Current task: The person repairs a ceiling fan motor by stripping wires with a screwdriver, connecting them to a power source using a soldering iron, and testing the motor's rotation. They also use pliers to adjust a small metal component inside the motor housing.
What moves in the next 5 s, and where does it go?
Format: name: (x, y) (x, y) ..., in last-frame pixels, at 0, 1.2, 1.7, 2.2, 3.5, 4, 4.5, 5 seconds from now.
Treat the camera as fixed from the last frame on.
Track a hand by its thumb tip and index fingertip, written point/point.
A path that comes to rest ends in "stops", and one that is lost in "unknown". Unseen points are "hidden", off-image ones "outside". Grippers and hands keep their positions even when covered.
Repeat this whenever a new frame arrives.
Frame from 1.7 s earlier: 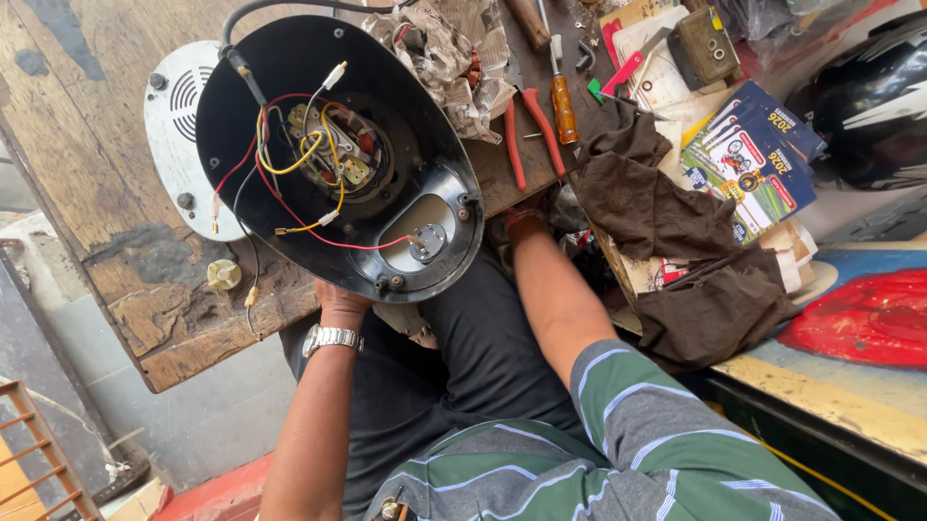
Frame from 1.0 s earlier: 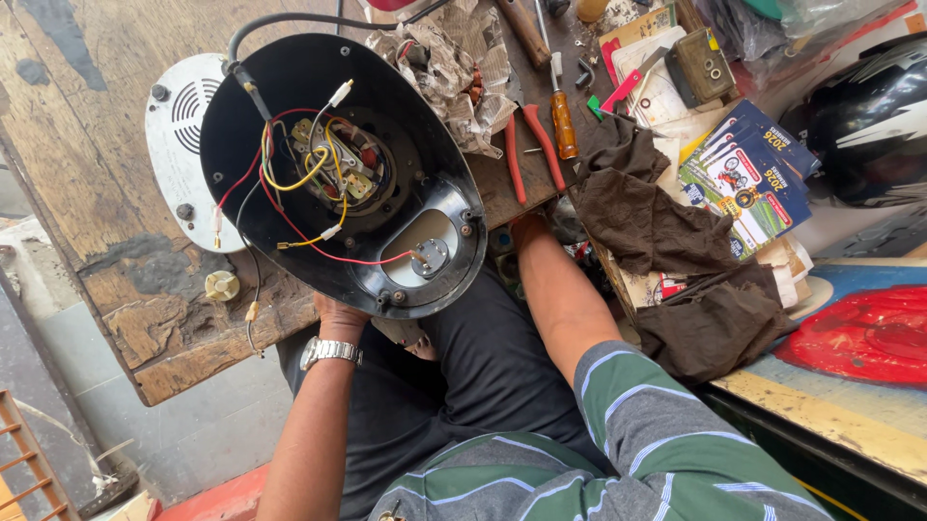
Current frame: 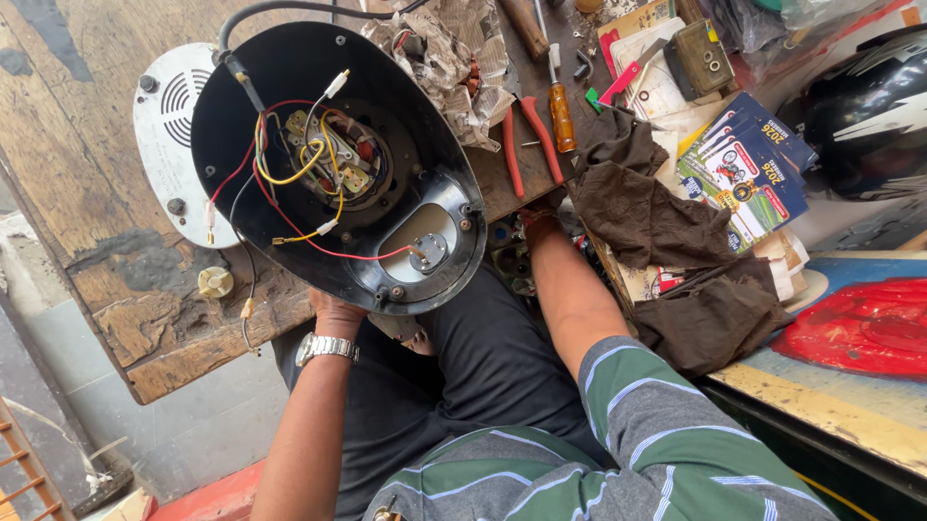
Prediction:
black motor housing with wires: (339, 168) (333, 179) (337, 168) (335, 172) (309, 177) (316, 179) (313, 189) (312, 179)
left hand: (378, 266)/(361, 257) (369, 266)/(352, 253) (376, 267)/(358, 263) (375, 273)/(354, 268) (357, 267)/(352, 262) (364, 273)/(356, 263) stops
right hand: (526, 148)/(519, 142) (524, 129)/(515, 124) (520, 151)/(512, 145) (517, 149)/(508, 142) (557, 169)/(545, 161) (553, 164)/(553, 150) (544, 172)/(543, 167) (522, 171)/(519, 168)

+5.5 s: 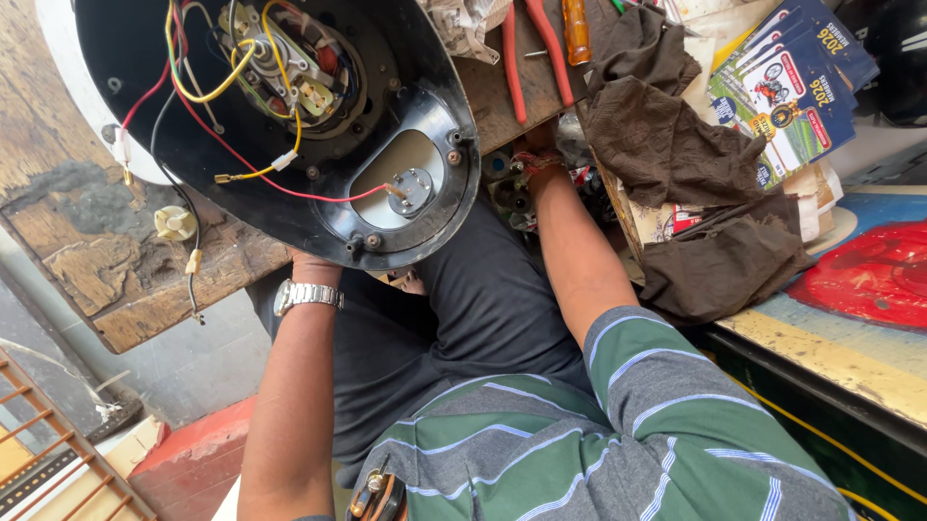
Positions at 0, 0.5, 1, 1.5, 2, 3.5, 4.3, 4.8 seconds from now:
black motor housing with wires: (278, 98) (279, 96) (267, 80) (270, 93) (277, 92) (285, 93) (289, 74) (283, 74)
crumpled clear plastic bag: hidden hidden hidden hidden hidden hidden (580, 160) (712, 86)
left hand: (347, 194)/(343, 181) (343, 197)/(331, 192) (353, 196)/(332, 185) (335, 192)/(329, 187) (346, 195)/(327, 188) (355, 202)/(342, 193) (367, 201)/(346, 185) (374, 202)/(347, 178)
right hand: (522, 82)/(518, 83) (533, 134)/(534, 136) (535, 132)/(536, 145) (533, 98)/(534, 104) (523, 133)/(541, 116) (509, 129)/(522, 112) (594, 180)/(601, 165) (762, 106)/(792, 74)

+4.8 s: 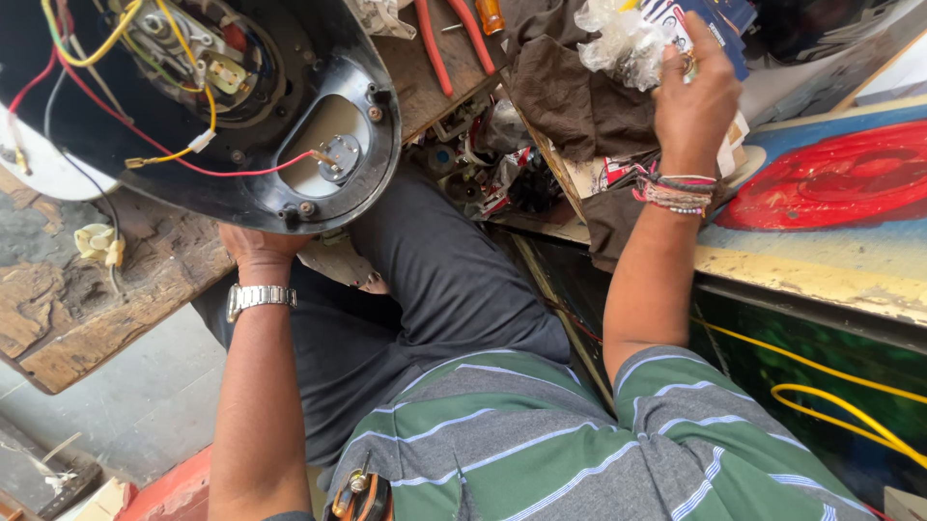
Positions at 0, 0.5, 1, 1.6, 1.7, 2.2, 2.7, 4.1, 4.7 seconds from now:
black motor housing with wires: (200, 69) (203, 84) (199, 107) (194, 113) (197, 110) (200, 115) (200, 116) (191, 113) (186, 103)
left hand: (318, 194)/(285, 173) (301, 198)/(277, 184) (282, 207)/(269, 194) (278, 209)/(273, 193) (277, 208)/(273, 193) (276, 210)/(273, 194) (261, 203)/(273, 187) (264, 199)/(272, 184) (270, 198)/(275, 185)
right hand: (670, 50)/(691, 16) (472, 167)/(473, 155) (461, 104)/(461, 95) (473, 101)/(477, 89) (467, 109)/(479, 92) (452, 100)/(466, 84) (470, 98)/(488, 79) (441, 102)/(445, 79) (437, 100)/(439, 84)

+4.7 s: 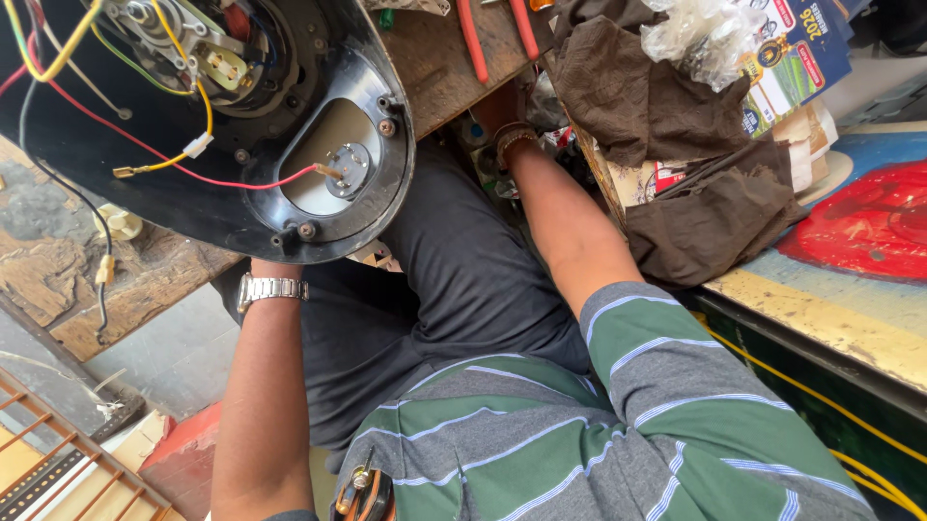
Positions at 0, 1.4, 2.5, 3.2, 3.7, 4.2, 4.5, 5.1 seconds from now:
black motor housing with wires: (203, 80) (150, 70) stops
small metal screw: outside outside (538, 50) (537, 49) (509, 50) outside outside hidden
small silver metal pin: hidden (552, 93) (544, 44) (544, 39) (568, 65) (627, 112) hidden hidden
left hand: (291, 179)/(297, 164) (487, 64)/(478, 49) (522, 52)/(529, 50) (523, 53)/(530, 51) (511, 49)/(514, 50) (349, 159)/(341, 141) (251, 175)/(235, 176) (272, 205)/(259, 206)
right hand: (469, 73)/(472, 55) (564, 97)/(563, 73) (561, 60)/(555, 40) (558, 57)/(551, 31) (565, 78)/(566, 67) (623, 110)/(631, 102) (622, 104)/(629, 100) (633, 102)/(637, 99)

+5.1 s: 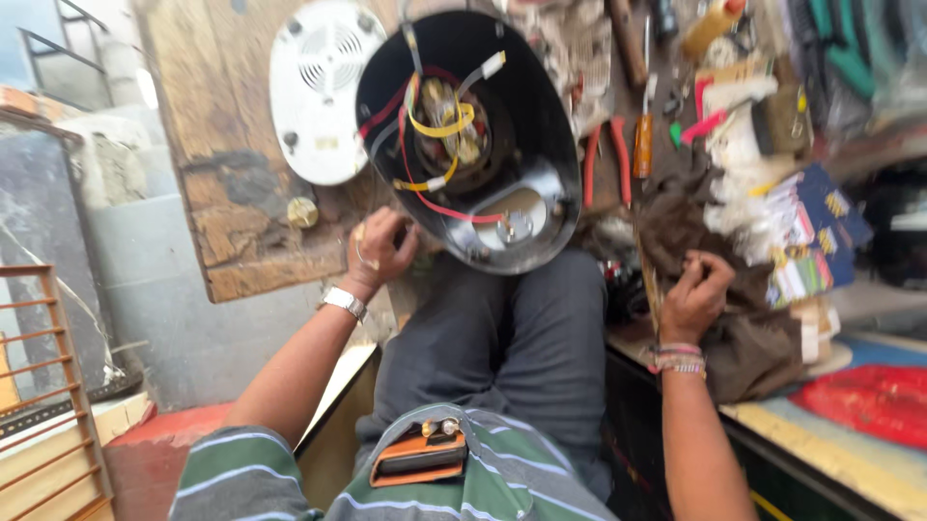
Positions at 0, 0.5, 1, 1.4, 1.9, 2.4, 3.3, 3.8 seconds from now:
black motor housing with wires: (469, 142) (469, 142) (469, 142) (464, 171) (500, 152) (512, 146) (507, 147) (517, 140)
small silver metal pin: hidden hidden hidden hidden (569, 265) (642, 224) (574, 224) (591, 214)
left hand: (418, 228)/(409, 225) (426, 228)/(409, 217) (408, 220)/(394, 211) (359, 193)/(321, 131) (393, 92)/(398, 39) (414, 147)/(364, 75) unknown
right hand: (695, 259)/(699, 257) (690, 251)/(695, 251) (696, 252)/(699, 248) (645, 237)/(653, 229) (555, 254)/(564, 253) (625, 204)/(647, 203) (574, 206)/(578, 210) (589, 193)/(597, 195)

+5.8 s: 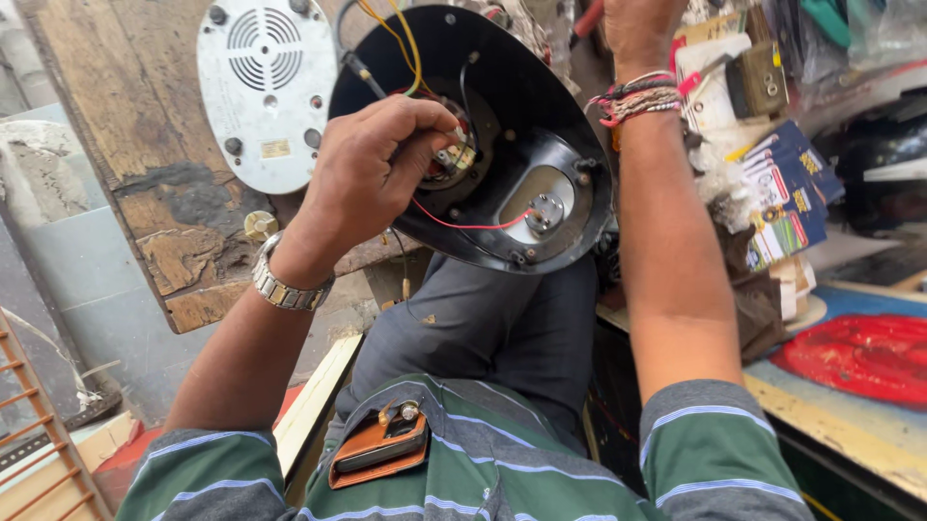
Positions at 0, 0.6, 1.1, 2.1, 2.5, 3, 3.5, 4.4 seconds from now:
red-handled pliers: (587, 25) (743, 28) (567, 154) (541, 180) (524, 182) (425, 175) (403, 168) (410, 206)
small silver metal pin: (459, 133) (454, 144) (465, 153) (446, 175) (446, 178) hidden hidden hidden
left hand: (442, 137)/(446, 122) (443, 148)/(443, 131) (450, 156)/(458, 140) (449, 172)/(461, 155) (413, 125)/(414, 97) (389, 115)/(377, 74) (377, 112)/(344, 65) (370, 110)/(342, 64)
right hand: outside outside (700, 165)/(818, 27) (710, 201)/(757, 81) (668, 178)/(689, 127) (481, 191)/(490, 174) (464, 195)/(469, 178) (424, 227)/(425, 235)

